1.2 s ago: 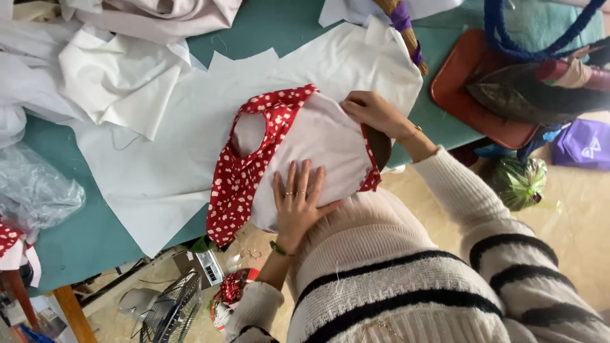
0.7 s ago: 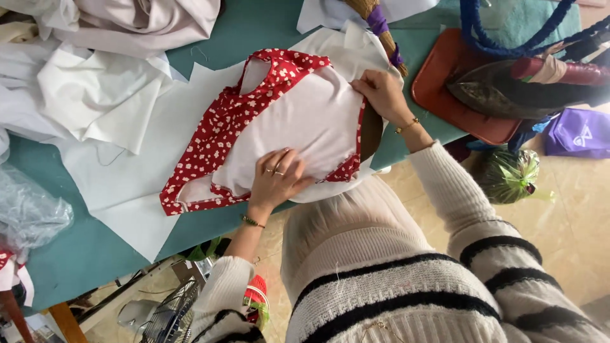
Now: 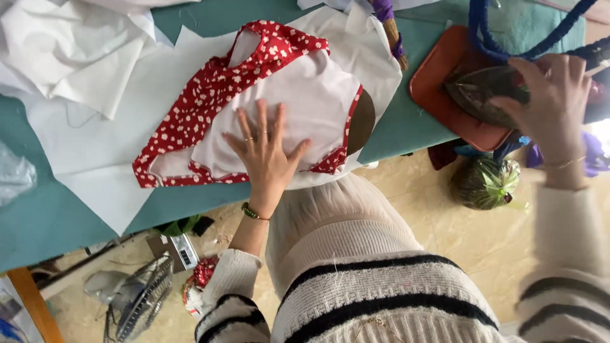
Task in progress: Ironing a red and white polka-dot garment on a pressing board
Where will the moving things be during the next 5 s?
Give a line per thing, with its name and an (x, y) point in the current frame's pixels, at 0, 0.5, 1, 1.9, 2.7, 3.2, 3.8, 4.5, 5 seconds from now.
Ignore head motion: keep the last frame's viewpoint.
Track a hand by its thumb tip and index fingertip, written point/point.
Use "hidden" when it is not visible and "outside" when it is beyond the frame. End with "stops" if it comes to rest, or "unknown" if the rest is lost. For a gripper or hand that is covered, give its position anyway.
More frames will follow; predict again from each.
dark steam iron with red handle: (510, 93) (494, 105) (365, 108) (408, 121) (390, 105) (374, 119) (368, 120) (378, 98) (381, 104)
left hand: (314, 142)/(281, 101) (311, 148)/(273, 110) (274, 130)/(237, 105) (253, 133)/(220, 111) (275, 122)/(261, 94) (272, 120)/(254, 90) (258, 102)/(248, 74) (231, 101)/(224, 76) (232, 103)/(224, 78)
right hand: (488, 101)/(515, 56) (498, 96)/(505, 62) (358, 104)/(378, 78) (400, 117)/(420, 95) (376, 90)/(403, 68) (365, 114)/(387, 90) (351, 122)/(378, 96) (368, 82)/(392, 66) (372, 104)/(394, 84)

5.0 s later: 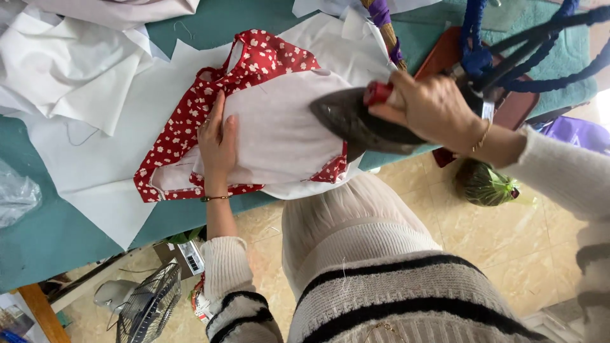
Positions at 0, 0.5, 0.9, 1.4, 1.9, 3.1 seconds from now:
red and white dotted garment with white lining: (255, 116) (255, 116) (255, 116) (255, 116) (255, 116) (265, 107)
dark steam iron with red handle: (381, 116) (386, 140) (391, 116) (454, 161) (503, 96) (481, 111)
brown padded pressing board: (355, 152) (355, 152) (355, 152) (355, 152) (355, 152) (363, 138)
left hand: (232, 118)/(223, 93) (230, 118)/(221, 94) (230, 118)/(222, 94) (229, 118)/(220, 94) (230, 119)/(218, 98) (226, 111)/(215, 105)
right hand: (373, 114)/(395, 93) (375, 138)/(395, 116) (375, 101)/(398, 78) (443, 152)/(452, 128) (502, 84)/(530, 64) (372, 162)/(399, 124)

